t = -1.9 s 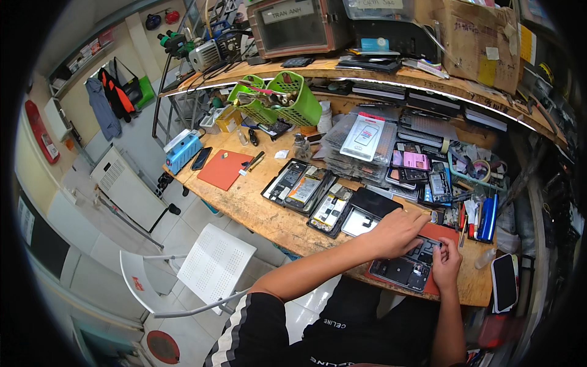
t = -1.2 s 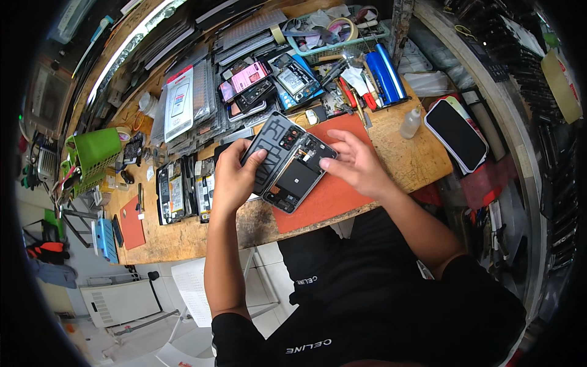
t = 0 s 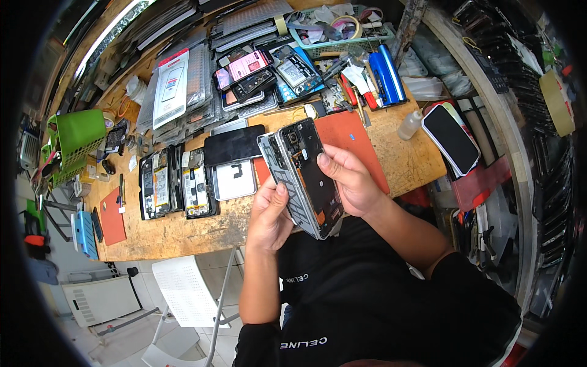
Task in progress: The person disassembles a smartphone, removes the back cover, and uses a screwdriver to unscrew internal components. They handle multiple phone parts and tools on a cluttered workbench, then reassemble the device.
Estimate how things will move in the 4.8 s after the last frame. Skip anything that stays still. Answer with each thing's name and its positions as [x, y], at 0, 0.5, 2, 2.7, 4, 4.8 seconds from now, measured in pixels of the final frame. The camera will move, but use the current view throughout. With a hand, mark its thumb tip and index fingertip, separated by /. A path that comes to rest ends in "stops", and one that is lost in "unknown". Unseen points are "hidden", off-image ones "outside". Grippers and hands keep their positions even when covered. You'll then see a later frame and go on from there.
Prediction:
white phone back cover with gray inside: [283, 182] [283, 185] [243, 193] [300, 202] [322, 201] [414, 293]
dark blue opening pick: hidden hidden hidden [329, 186] [363, 173] [354, 173]
left hand: [280, 182]/[295, 166] [281, 186]/[291, 169] [241, 203]/[240, 209] [291, 214]/[282, 224] [317, 209]/[309, 216] [446, 314]/[458, 295]
right hand: [319, 153]/[295, 151] [319, 158]/[297, 156] [307, 162]/[313, 152] [329, 197]/[336, 199] [371, 169]/[373, 174] [357, 180]/[356, 165]

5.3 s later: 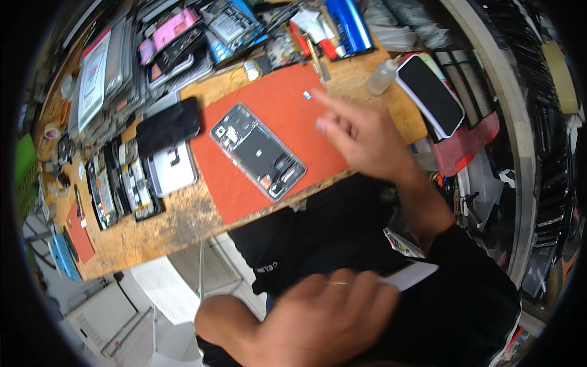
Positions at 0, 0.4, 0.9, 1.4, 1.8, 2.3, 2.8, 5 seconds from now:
white phone back cover with gray inside: [408, 276] [179, 233] [168, 204] [156, 222] [135, 244] [130, 265] [143, 193] [145, 170]
tan phone mold with black rim: [477, 89] [477, 89] [478, 88] [479, 88] [403, 191] [144, 184] [127, 171] [127, 171]
black phone mold with white rim: [430, 95] [432, 93] [436, 82] [436, 89] stops
left hand: [369, 298]/[361, 299] [192, 228]/[186, 216] [161, 216]/[160, 196] [150, 237]/[141, 222] [129, 254]/[127, 237] [133, 279]/[130, 270] [132, 196]/[127, 191] [224, 158]/[216, 128]
right hand: [329, 121]/[319, 93] [427, 125]/[432, 116] [431, 117]/[435, 113] [486, 123]/[492, 119] [407, 230]/[414, 237] [205, 218]/[186, 208] [305, 213]/[299, 210] unknown

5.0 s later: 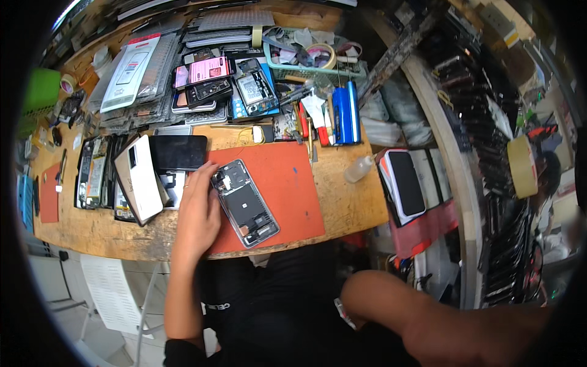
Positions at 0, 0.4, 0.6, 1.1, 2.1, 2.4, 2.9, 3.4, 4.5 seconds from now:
brass precision screwdriver: [310, 140] [310, 140] [310, 140] [314, 137] [334, 200] [330, 213] [294, 226] [287, 224] [317, 203]
small metal razor blade: hidden hidden hidden hidden [290, 193] [300, 159] stops
left hand: [213, 197]/[215, 170] [209, 221]/[208, 202] [236, 234]/[232, 219] [241, 228]/[237, 219] [281, 194]/[287, 177] [242, 172]/[245, 164] [222, 231]/[225, 217] [244, 233]/[241, 208] [224, 216]/[223, 202]

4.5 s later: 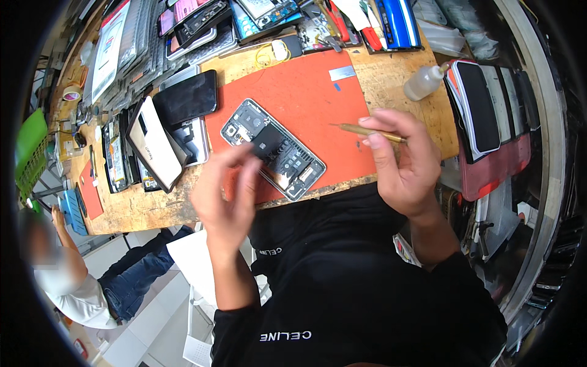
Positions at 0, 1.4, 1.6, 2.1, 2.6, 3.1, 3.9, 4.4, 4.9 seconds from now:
brass precision screwdriver: [369, 132] hidden hidden [249, 119] [218, 143] hidden hidden hidden [332, 70]
left hand: [252, 159]/[245, 144] [224, 154]/[222, 126] [229, 154]/[222, 125] [229, 148]/[224, 126] [246, 144]/[238, 139] [224, 146]/[224, 157] [242, 152]/[234, 156] [230, 154]/[231, 161] [237, 154]/[231, 159]
right hand: [373, 133]/[376, 113] [259, 120]/[252, 107] [275, 114]/[260, 104] [283, 111]/[249, 102] [239, 121]/[213, 113] [248, 131]/[228, 120] [266, 132]/[253, 125] [255, 134]/[235, 116] [328, 16]/[336, 18]

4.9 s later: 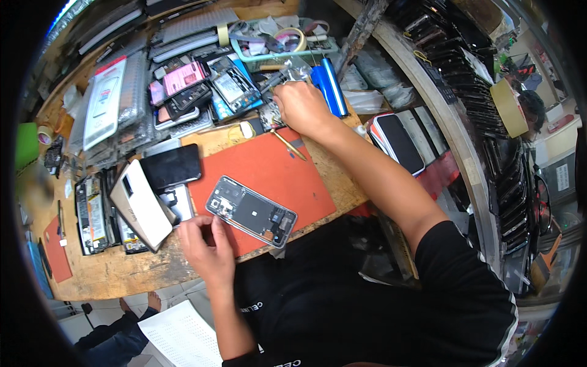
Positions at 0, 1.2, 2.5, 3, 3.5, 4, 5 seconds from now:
copper-colored precision screwdriver: hidden [245, 144] [229, 185] [229, 190] [228, 196] [227, 201] [220, 211]
right hand: [278, 103]/[284, 103] [255, 159]/[246, 147] [233, 191]/[223, 182] [229, 193]/[227, 186] [245, 204]/[227, 192] [240, 198]/[224, 191] [221, 203]/[221, 194]

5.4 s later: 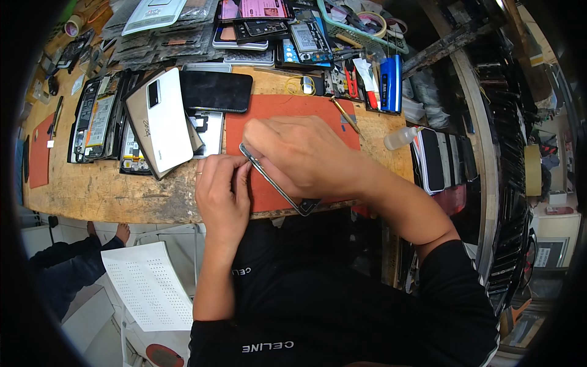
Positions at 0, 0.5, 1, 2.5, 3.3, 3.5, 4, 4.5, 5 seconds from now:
copper-colored precision screwdriver: [260, 155] [261, 156] [266, 152] [289, 128] [266, 155] [264, 155] [263, 160] [264, 158] [270, 138]
right hand: [267, 154]/[267, 146] [277, 158]/[269, 144] [276, 148]/[272, 136] [289, 119]/[297, 108] [270, 149]/[278, 138] [268, 150]/[276, 138] [270, 156]/[265, 149] [273, 160]/[268, 141] [259, 138]/[267, 125]

